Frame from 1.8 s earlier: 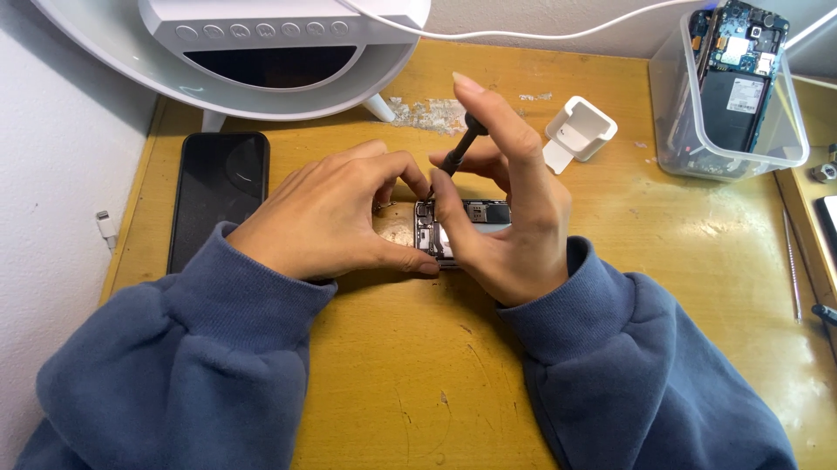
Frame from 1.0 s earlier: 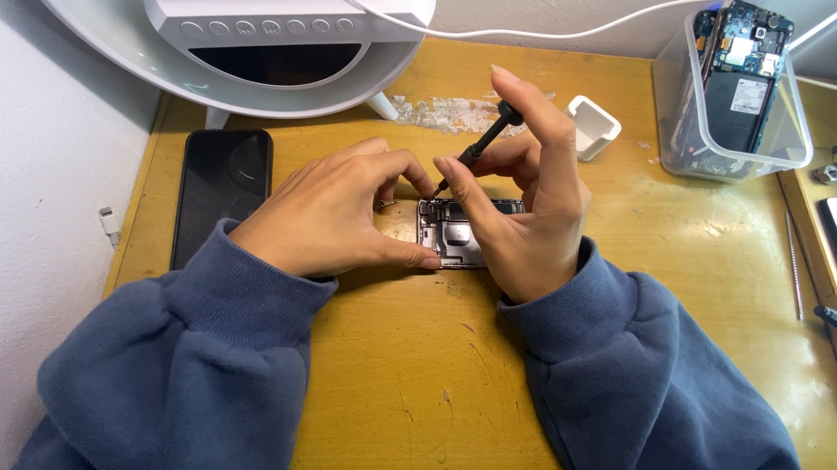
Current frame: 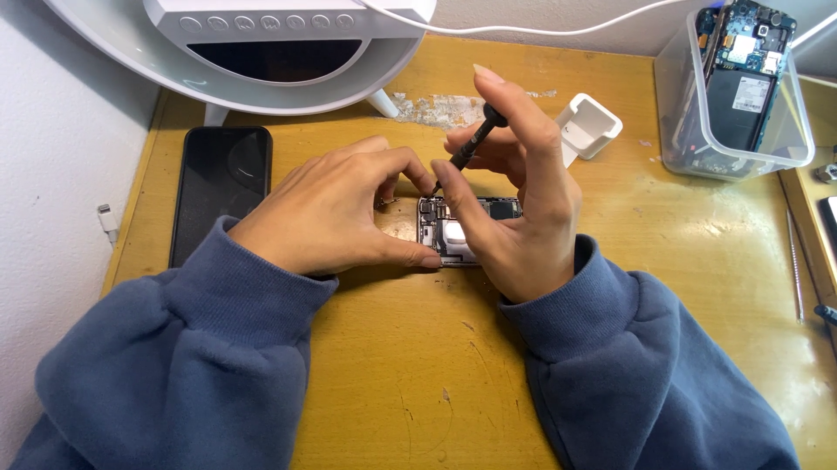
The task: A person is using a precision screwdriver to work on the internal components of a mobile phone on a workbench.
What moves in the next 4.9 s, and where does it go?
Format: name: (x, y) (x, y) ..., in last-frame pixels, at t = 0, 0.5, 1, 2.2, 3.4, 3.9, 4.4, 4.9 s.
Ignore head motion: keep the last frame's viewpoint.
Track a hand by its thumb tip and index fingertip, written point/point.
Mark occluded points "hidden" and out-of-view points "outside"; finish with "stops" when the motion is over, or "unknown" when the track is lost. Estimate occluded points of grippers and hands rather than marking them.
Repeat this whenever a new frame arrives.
black precision screwdriver: (468, 149) (476, 146) (483, 145) (463, 158) (468, 152) (469, 151) (483, 148) (485, 143)
left hand: (434, 268)/(424, 192) (432, 268)/(425, 194) (425, 206)/(417, 198) (435, 273)/(422, 193) stops
right hand: (436, 165)/(492, 82) (440, 160)/(507, 77) (454, 151)/(529, 72) (440, 163)/(482, 106) (446, 168)/(487, 88) (453, 168)/(492, 88) (457, 154)/(517, 81) (459, 150)/(521, 80)

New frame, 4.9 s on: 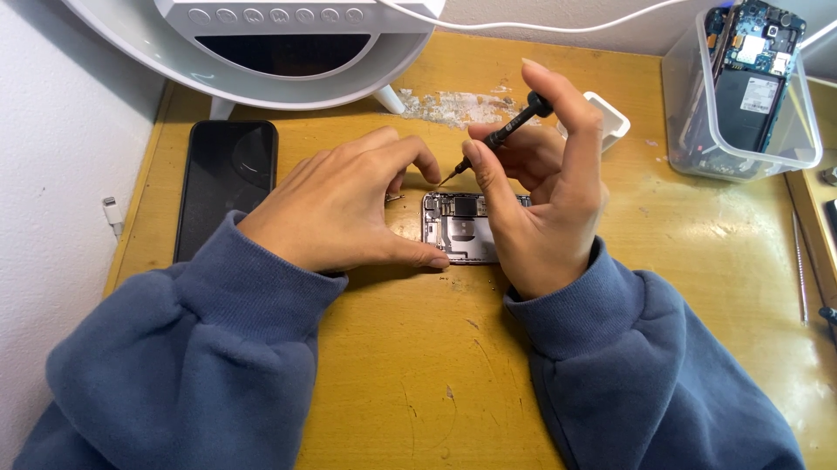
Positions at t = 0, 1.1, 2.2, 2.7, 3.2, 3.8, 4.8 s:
black precision screwdriver: (494, 140) (504, 137) (518, 132) (521, 132) (525, 132) (688, 123) (569, 155)
left hand: (438, 271)/(429, 185) (440, 267)/(426, 191) (432, 175)/(427, 178) (439, 176)/(433, 181) (435, 176)/(427, 177) (476, 258)/(461, 188) (475, 265)/(470, 195)
right hand: (468, 146)/(532, 76) (476, 133)/(548, 73) (498, 123)/(578, 72) (503, 122)/(582, 73) (506, 122)/(585, 73) (654, 98)/(786, 54) (530, 166)/(618, 111)

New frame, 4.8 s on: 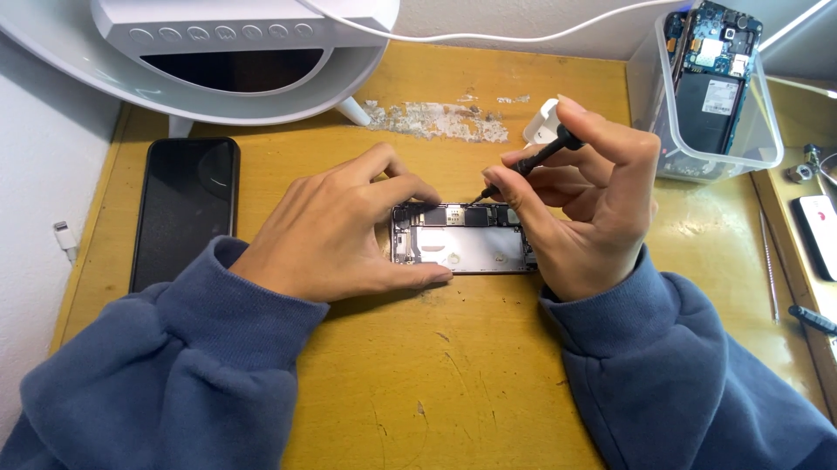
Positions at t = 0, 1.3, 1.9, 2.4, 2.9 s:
black precision screwdriver: (526, 166) (500, 173) (507, 166) stops
right hand: (490, 177)/(568, 121) (459, 193)/(522, 125) (476, 179)/(534, 111) (492, 182)/(546, 103) (485, 169)/(543, 104)

